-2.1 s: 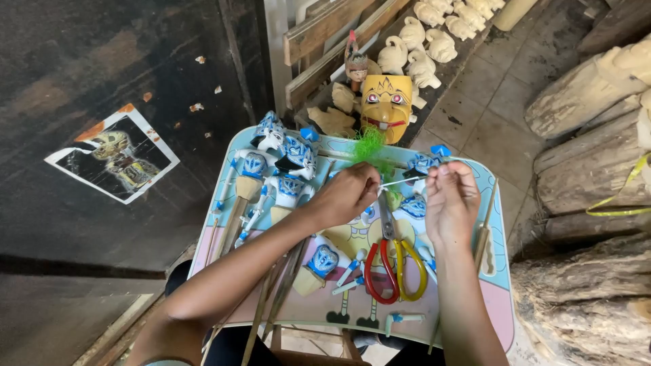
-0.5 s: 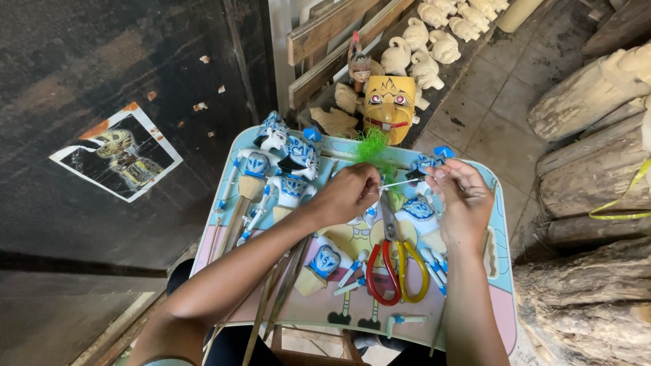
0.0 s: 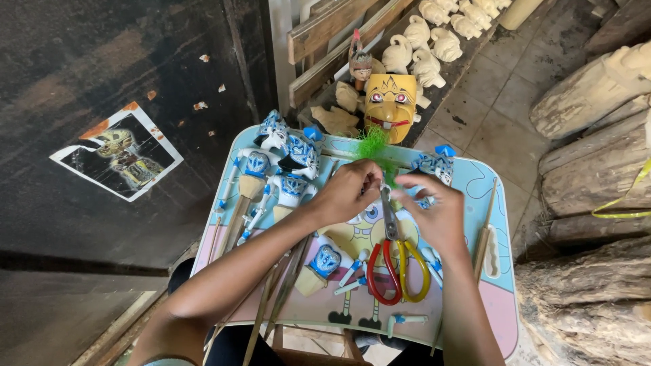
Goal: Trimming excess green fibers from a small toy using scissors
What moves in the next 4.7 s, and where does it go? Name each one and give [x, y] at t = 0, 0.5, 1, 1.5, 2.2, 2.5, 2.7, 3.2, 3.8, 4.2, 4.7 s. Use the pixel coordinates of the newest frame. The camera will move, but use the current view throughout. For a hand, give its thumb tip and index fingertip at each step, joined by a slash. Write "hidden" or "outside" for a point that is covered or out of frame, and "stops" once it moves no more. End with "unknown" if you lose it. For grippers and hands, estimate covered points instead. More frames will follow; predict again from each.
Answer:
white and blue jointed puppet arm: [376, 207] [380, 206] [372, 196] [372, 187] [371, 188] [365, 182] [363, 178] [372, 184] [373, 197] [379, 199] [382, 204]
left hand: [377, 186]/[376, 182] [378, 187]/[377, 184] [372, 175]/[373, 172] [371, 168]/[371, 168] [370, 168]/[371, 167] [364, 164]/[366, 165] [359, 161]/[361, 161] [369, 164]/[371, 162] [374, 180]/[376, 173] [380, 185]/[379, 179] [380, 186]/[380, 184]
right hand: [388, 192]/[393, 180] [394, 188]/[390, 187] [394, 208]/[390, 202] [384, 204]/[382, 194] [381, 200]/[377, 197] [395, 196]/[394, 194] [401, 198]/[399, 196] [402, 204]/[394, 192] [387, 192]/[384, 188] [390, 186]/[395, 181] [387, 184]/[389, 179]

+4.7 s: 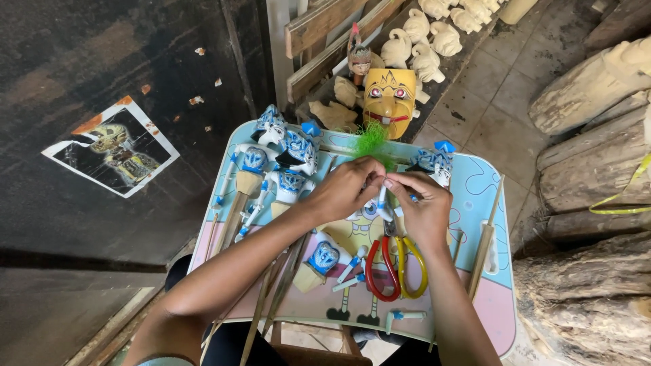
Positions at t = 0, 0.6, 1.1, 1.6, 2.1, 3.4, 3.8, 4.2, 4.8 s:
white and blue jointed puppet arm: [381, 200] [375, 197] [375, 200] [381, 199] [373, 199] [373, 194] [381, 185] [378, 186] [373, 189]

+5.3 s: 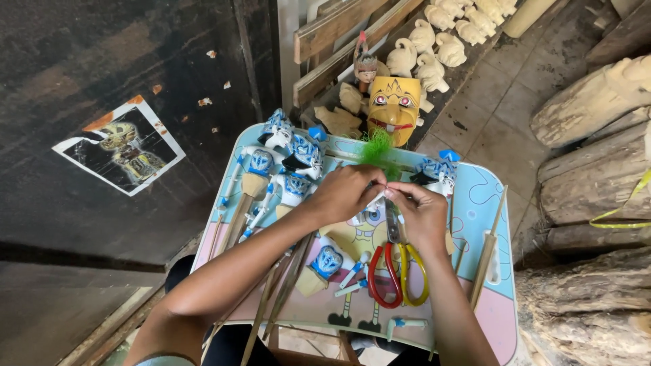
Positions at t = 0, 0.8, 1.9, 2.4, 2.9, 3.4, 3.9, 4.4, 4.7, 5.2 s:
white and blue jointed puppet arm: [376, 198] [374, 199] [377, 202] [379, 205] [382, 196] [388, 202] [382, 207] [382, 214] stops
short white string: hidden hidden [389, 188] [383, 188] [384, 188] [390, 186] [392, 192] [397, 189] [396, 189] [401, 200]
left hand: [380, 189]/[383, 186] [382, 186]/[382, 185] [382, 190]/[381, 190] [382, 182]/[387, 188] [383, 186]/[389, 188] [382, 191]/[387, 188] [381, 193]/[380, 193] [379, 191]/[377, 196] [380, 193]/[377, 198] [381, 192]/[379, 193]
right hand: [387, 189]/[389, 183] [382, 191]/[383, 185] [391, 190]/[389, 186] [385, 189]/[384, 183] [385, 190]/[386, 188] [390, 191]/[390, 190] [401, 196]/[397, 193] [410, 190]/[407, 185] [402, 199]/[398, 184] [389, 199]/[389, 189]

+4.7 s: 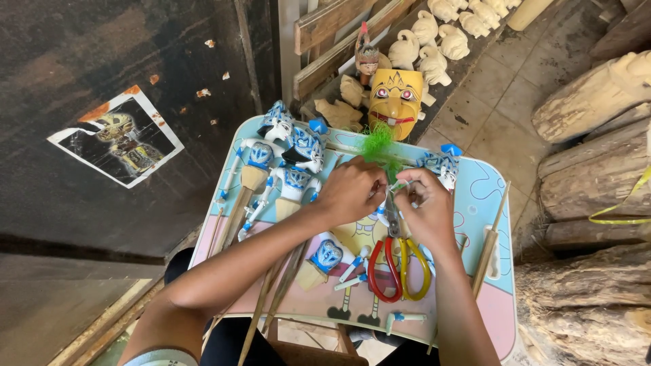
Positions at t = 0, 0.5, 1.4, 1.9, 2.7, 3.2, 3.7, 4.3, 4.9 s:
white and blue jointed puppet arm: [381, 210] [382, 209] [391, 168] [399, 167] [402, 168] stops
short white string: [397, 184] [401, 195] [413, 192] [417, 196] [416, 198] [416, 191] stops
left hand: [381, 188]/[377, 193] [382, 186]/[380, 188] [396, 164]/[395, 171] [393, 166]/[402, 172] [394, 168]/[407, 166] [396, 172]/[409, 167] stops
right hand: [403, 194]/[400, 179] [389, 194]/[389, 183] [397, 180]/[400, 174] [397, 182]/[401, 176] [400, 182]/[403, 179] [402, 183]/[404, 178] stops

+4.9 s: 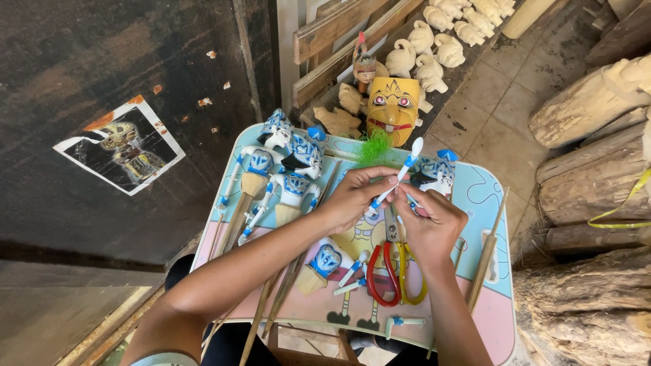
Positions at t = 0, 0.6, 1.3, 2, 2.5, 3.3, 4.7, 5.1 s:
left hand: [396, 181]/[404, 176] [396, 180]/[404, 173] [395, 180]/[403, 177] [392, 180]/[398, 180] [396, 185]/[399, 183] [391, 181]/[398, 178] [389, 179]/[395, 179] [392, 181]/[397, 187]

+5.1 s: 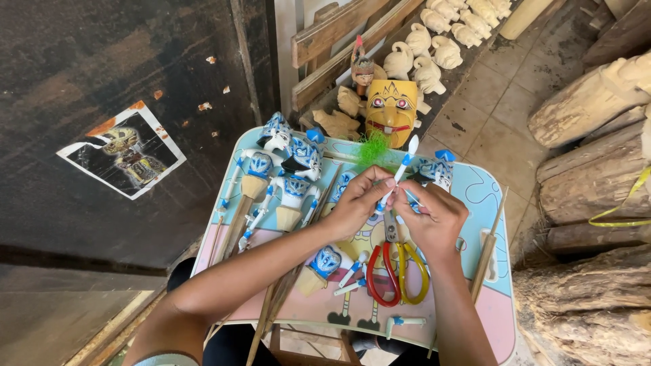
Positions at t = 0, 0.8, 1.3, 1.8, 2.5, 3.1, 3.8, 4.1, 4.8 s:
scissors with red and yellow handles: [394, 250] [394, 250] [394, 250] [394, 250] [390, 250] [391, 250] [396, 245] [396, 249] [410, 261]
white and blue jointed puppet arm: [398, 175] [399, 176] [390, 169] [385, 157] [394, 160] [389, 160] [378, 194] [377, 192] [364, 165]
short white string: [409, 195] [409, 199] [399, 180] [392, 173] [400, 173] [404, 172] [391, 197] [394, 195] [376, 167]
left hand: [390, 181]/[395, 187] [392, 182]/[396, 186] [388, 177]/[391, 173] [380, 169]/[385, 162] [390, 172]/[394, 163] [386, 171]/[389, 167] [374, 206]/[384, 198] [374, 207]/[382, 193] [364, 176]/[371, 168]
right hand: [404, 186]/[400, 185] [401, 189]/[400, 187] [400, 184]/[399, 175] [418, 178]/[411, 170] [387, 275]/[399, 247] [375, 272]/[399, 223] [385, 267]/[402, 232] [390, 261]/[409, 223] [421, 274]/[392, 257]

